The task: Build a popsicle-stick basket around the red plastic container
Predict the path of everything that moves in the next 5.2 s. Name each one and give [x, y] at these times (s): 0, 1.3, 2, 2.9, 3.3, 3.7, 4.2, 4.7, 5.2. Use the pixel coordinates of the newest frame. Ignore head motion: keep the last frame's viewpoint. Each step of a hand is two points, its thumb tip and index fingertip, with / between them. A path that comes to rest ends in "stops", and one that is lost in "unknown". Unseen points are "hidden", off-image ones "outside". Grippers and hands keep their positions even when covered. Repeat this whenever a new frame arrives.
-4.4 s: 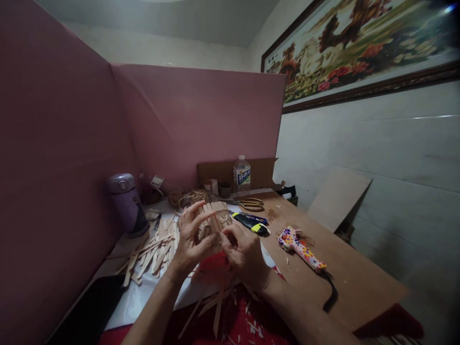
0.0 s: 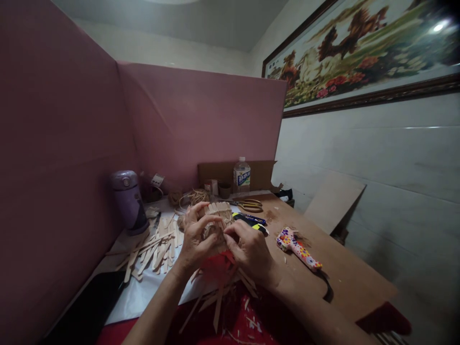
left hand: [217, 230]/[222, 222] [215, 230]/[221, 228] [219, 228]/[223, 228] [219, 228]/[222, 228] [217, 226]/[221, 227] [216, 225]/[222, 227] [210, 222]/[215, 217] [209, 221]/[211, 212] [218, 224]/[213, 214]
right hand: [228, 235]/[225, 239] [229, 234]/[223, 237] [227, 234]/[224, 238] [230, 237]/[224, 237] [227, 248]/[220, 233] [227, 250]/[220, 232] [227, 251]/[219, 231] [224, 252]/[217, 232] [223, 253]/[216, 236]

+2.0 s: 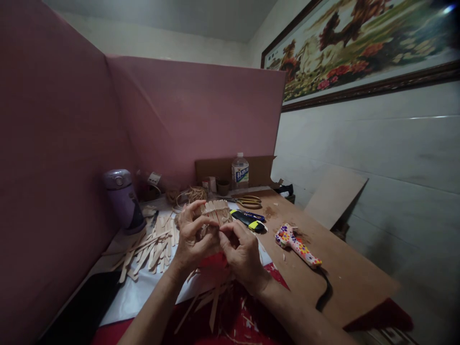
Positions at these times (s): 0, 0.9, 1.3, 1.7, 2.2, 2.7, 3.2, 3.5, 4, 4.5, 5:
left hand: [214, 226]/[218, 227] [214, 226]/[218, 227] [212, 224]/[216, 225] [211, 224]/[217, 225] [204, 220]/[210, 216] [204, 219]/[206, 210] [213, 223]/[208, 212] stops
right hand: [222, 232]/[220, 236] [225, 235]/[219, 235] [222, 247]/[215, 232] [222, 248]/[215, 230] [222, 249]/[214, 230] [220, 250]/[213, 231] [219, 251]/[211, 235] [224, 249]/[217, 237] stops

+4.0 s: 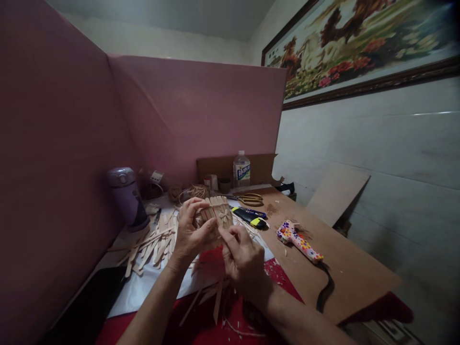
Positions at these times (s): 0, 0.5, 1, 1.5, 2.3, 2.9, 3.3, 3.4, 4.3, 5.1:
left hand: [214, 217]/[209, 207] [215, 218]/[210, 207] [215, 217]/[211, 207] [217, 218]/[213, 208] [217, 218]/[214, 208] [217, 218]/[215, 208] [216, 219]/[215, 209] [218, 220]/[215, 209] [218, 222]/[217, 210] [220, 225]/[222, 219]
right hand: [228, 243]/[219, 227] [226, 243]/[217, 226] [226, 245]/[216, 229] [227, 244]/[217, 229] [228, 244]/[218, 228] [230, 243]/[222, 222] [230, 243]/[222, 221] [230, 243]/[222, 221] [229, 236]/[222, 228] [227, 222]/[226, 228]

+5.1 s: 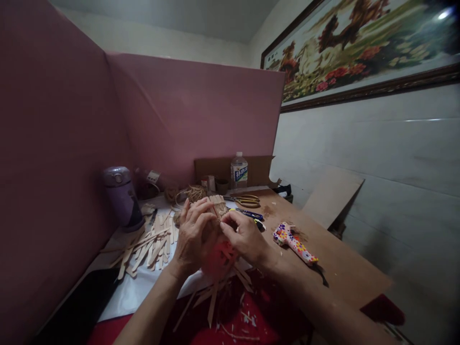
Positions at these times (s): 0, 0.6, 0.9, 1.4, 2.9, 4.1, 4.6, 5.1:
left hand: [216, 227]/[218, 221] [211, 223]/[214, 221] [210, 223]/[213, 224] [211, 227]/[216, 228] [206, 221]/[212, 215] [211, 221]/[213, 217] stops
right hand: [223, 223]/[222, 230] [221, 223]/[220, 227] [221, 223]/[220, 228] [222, 224]/[220, 229] [222, 230]/[218, 236] stops

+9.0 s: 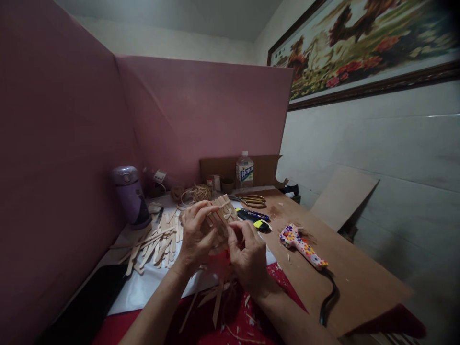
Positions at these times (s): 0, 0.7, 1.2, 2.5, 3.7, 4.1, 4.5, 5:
left hand: [215, 224]/[218, 210] [219, 222]/[220, 211] [220, 222]/[220, 210] [219, 225]/[221, 211] [221, 224]/[223, 212] [216, 225]/[221, 211] [217, 223]/[219, 210] [215, 219]/[209, 202]
right hand: [232, 229]/[228, 228] [232, 229]/[227, 229] [229, 232]/[224, 230] [229, 234]/[223, 233] [235, 234]/[224, 229] [242, 226]/[237, 221] [238, 229]/[235, 229] [237, 230]/[232, 228]

